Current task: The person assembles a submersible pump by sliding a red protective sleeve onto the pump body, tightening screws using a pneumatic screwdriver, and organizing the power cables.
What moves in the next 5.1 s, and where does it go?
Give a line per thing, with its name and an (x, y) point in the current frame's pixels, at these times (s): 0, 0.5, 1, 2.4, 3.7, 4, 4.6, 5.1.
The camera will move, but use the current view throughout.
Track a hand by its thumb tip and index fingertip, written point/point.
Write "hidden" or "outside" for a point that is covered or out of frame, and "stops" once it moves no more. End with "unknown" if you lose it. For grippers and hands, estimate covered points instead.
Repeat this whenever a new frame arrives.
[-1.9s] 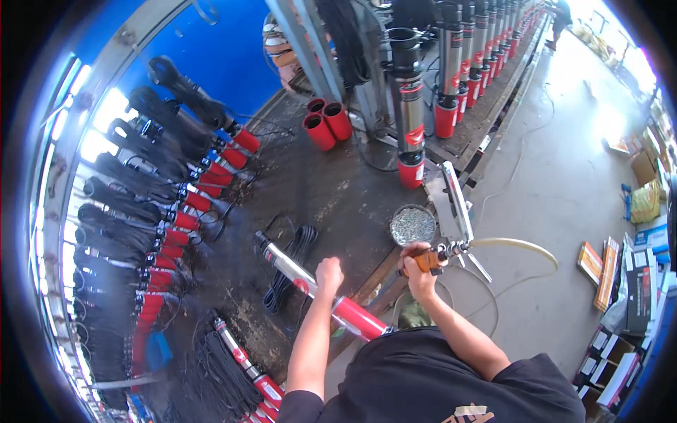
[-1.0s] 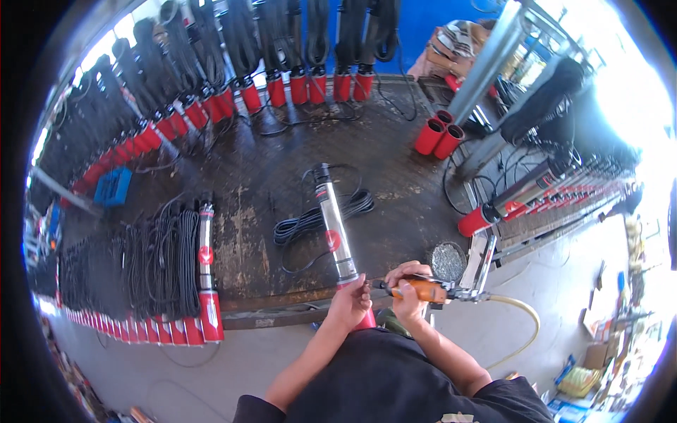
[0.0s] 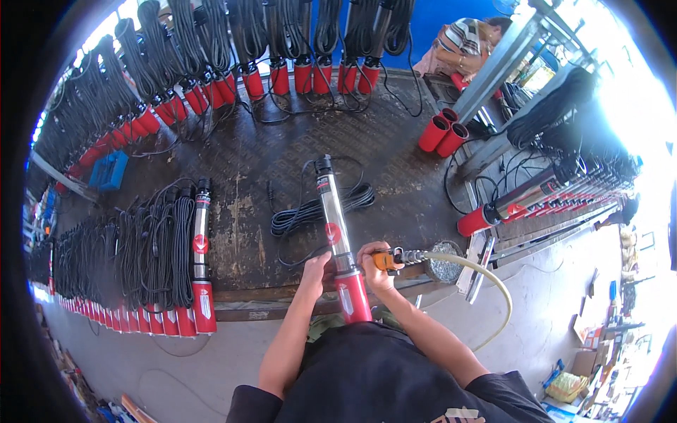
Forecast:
steel submersible pump with red sleeve: (340, 242) (343, 253) (348, 255) stops
orange pneumatic screwdriver: (386, 260) (440, 278) (471, 326) (395, 221) (370, 183) (370, 174) (370, 163) (396, 178)
left hand: (328, 253)/(332, 258) (353, 268)/(342, 264) (443, 268)/(441, 267) (341, 228)/(349, 229) (339, 201)/(343, 197) (327, 219)/(328, 215) (332, 208)/(335, 209) (344, 201)/(349, 201)
right hand: (366, 256)/(369, 251) (425, 269)/(431, 260) (459, 311)/(467, 307) (377, 216)/(383, 203) (352, 181)/(355, 172) (352, 175)/(353, 167) (353, 168)/(354, 161) (374, 177)/(375, 166)

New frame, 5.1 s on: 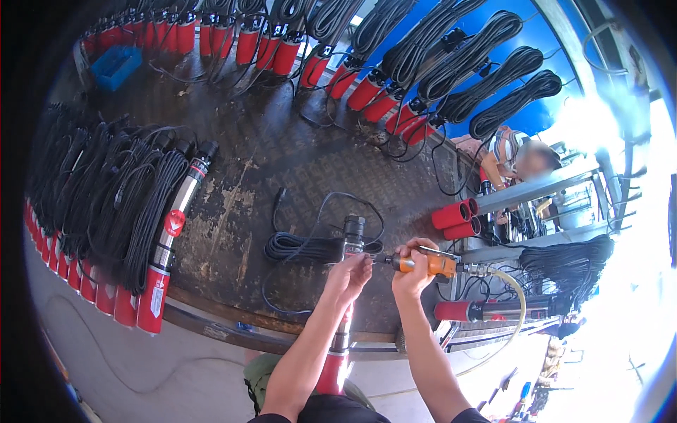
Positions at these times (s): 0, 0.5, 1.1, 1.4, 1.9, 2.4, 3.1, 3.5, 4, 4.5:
steel submersible pump with red sleeve: (346, 312) (346, 312) (345, 305) (346, 306) (345, 307) (345, 304) (336, 311) (312, 302) (320, 324) (317, 322)
orange pneumatic screwdriver: (434, 264) (414, 241) (409, 238) (415, 239) (412, 236) (406, 237) (392, 352) (385, 331) stops
left hand: (360, 253)/(365, 256) (359, 245)/(366, 243) (352, 337)/(329, 318) (354, 336)/(330, 317) (352, 336)/(329, 317) (354, 338)/(331, 316) (342, 337)/(314, 317) (313, 326)/(286, 298) (307, 332)/(289, 309) (314, 331)/(298, 311)
right hand: (414, 254)/(419, 242) (396, 233)/(400, 224) (390, 227)/(394, 223) (399, 226)/(402, 222) (394, 225)/(396, 223) (390, 224)/(389, 223) (401, 340)/(379, 332) (363, 309)/(343, 307) (336, 308)/(326, 290) (290, 386)/(293, 369)

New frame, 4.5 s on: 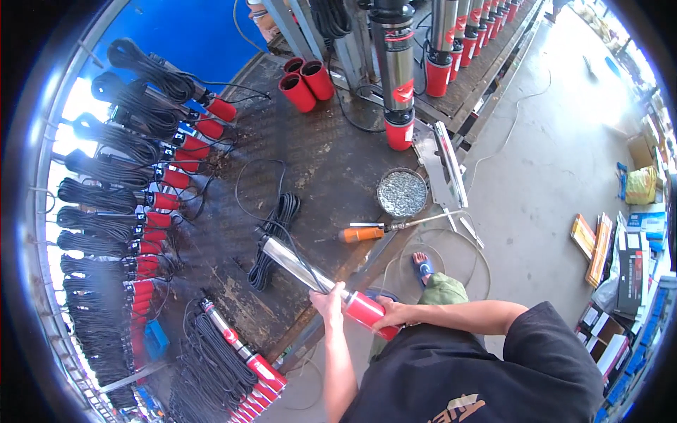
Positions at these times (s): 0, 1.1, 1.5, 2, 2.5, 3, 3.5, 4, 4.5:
steel submersible pump with red sleeve: (323, 286) (314, 282) (314, 282) (314, 282) (336, 277) (322, 273) (334, 267) (327, 269) (335, 273)
long metal cable guard strip: hidden (422, 189) (354, 306) (348, 301) (378, 286) (258, 216) (265, 235) (304, 262) (312, 269)
left hand: (341, 285)/(323, 285) (372, 286)/(354, 268) (343, 295)/(334, 288) (335, 277)/(326, 276) (271, 217)/(267, 221) (244, 219)/(244, 217) (250, 217)/(254, 219) (251, 217)/(253, 221) (295, 248)/(295, 258)
right hand: (375, 333)/(378, 312) (427, 183)/(428, 190) (359, 291)/(365, 286) (322, 270)/(329, 261) (364, 292)/(369, 290) (249, 227)/(253, 222) (275, 245)/(278, 234) (303, 263)/(298, 247) (308, 267)/(299, 249)

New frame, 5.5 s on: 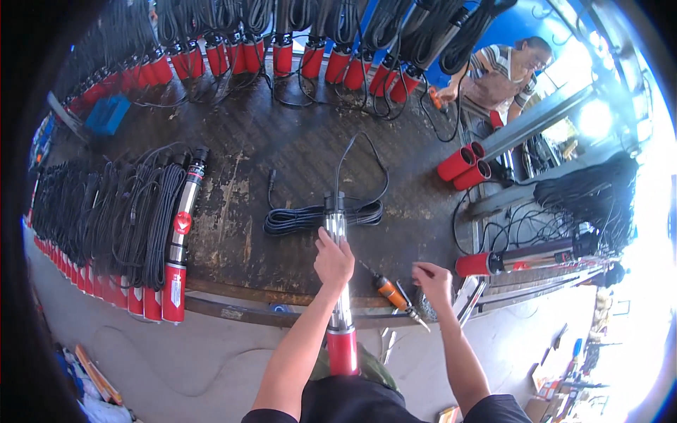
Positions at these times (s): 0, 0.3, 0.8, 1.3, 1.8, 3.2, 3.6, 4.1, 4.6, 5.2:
orange pneumatic screwdriver: (391, 294) (391, 294) (391, 294) (389, 292) (387, 291) (389, 198) (388, 197) (381, 201) stops
right hand: (416, 268)/(414, 267) (343, 223)/(343, 218) (346, 213)/(349, 211) (340, 218)/(344, 212) (390, 286)/(377, 289) (369, 192)/(373, 183) (368, 194)/(373, 186) (361, 197)/(365, 191) stops

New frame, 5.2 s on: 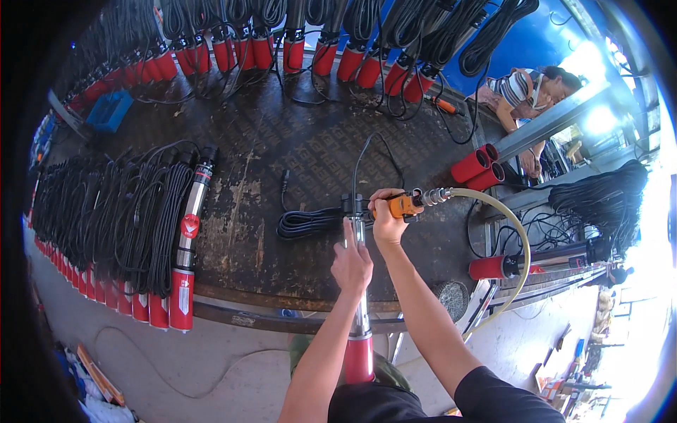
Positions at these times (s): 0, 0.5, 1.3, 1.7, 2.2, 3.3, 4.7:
steel submersible pump with red sleeve: (359, 294) (359, 293) (359, 293) (359, 292) (361, 294) (367, 297) (386, 309)
orange pneumatic screwdriver: (401, 206) (405, 210) (406, 206) (395, 200) (393, 196) (395, 192) (495, 386)
left hand: (361, 245)/(344, 221) (363, 245)/(345, 222) (369, 246)/(352, 221) (372, 244)/(342, 230) (370, 244)/(346, 231) (371, 240)/(349, 232) (455, 298)/(451, 301)
right hand: (379, 199)/(381, 197) (384, 199)/(387, 184) (380, 199)/(381, 191) (372, 198)/(373, 194) (369, 195)/(372, 193) (377, 198)/(377, 185) (489, 368)/(497, 367)

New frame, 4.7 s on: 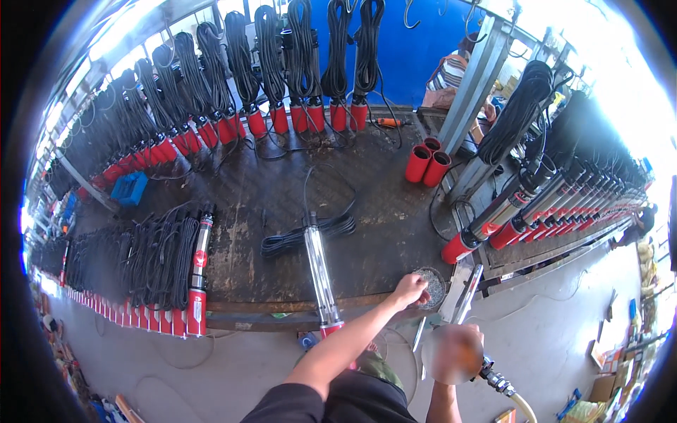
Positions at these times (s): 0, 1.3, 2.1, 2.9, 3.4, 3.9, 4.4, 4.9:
steel submersible pump with red sleeve: (322, 282) (322, 292) (325, 290) (326, 294) (328, 293) (334, 291) (324, 297) (293, 292)
orange pneumatic screwdriver: (465, 356) (368, 318) (368, 302) (385, 315) (370, 295) (370, 293) (400, 305) (388, 295)
left hand: (427, 283)/(426, 288) (335, 312)/(341, 314) (318, 314)/(323, 314) (337, 310)/(343, 313) (334, 310)/(341, 313) (348, 313)/(322, 304) (339, 310)/(311, 303) (308, 313)/(283, 303)
right hand: (452, 336)/(461, 333) (349, 312)/(352, 305) (347, 297)/(348, 291) (365, 311)/(368, 299) (353, 293)/(354, 284) (352, 291)/(352, 285) (409, 298)/(386, 294) (392, 282)/(375, 282)

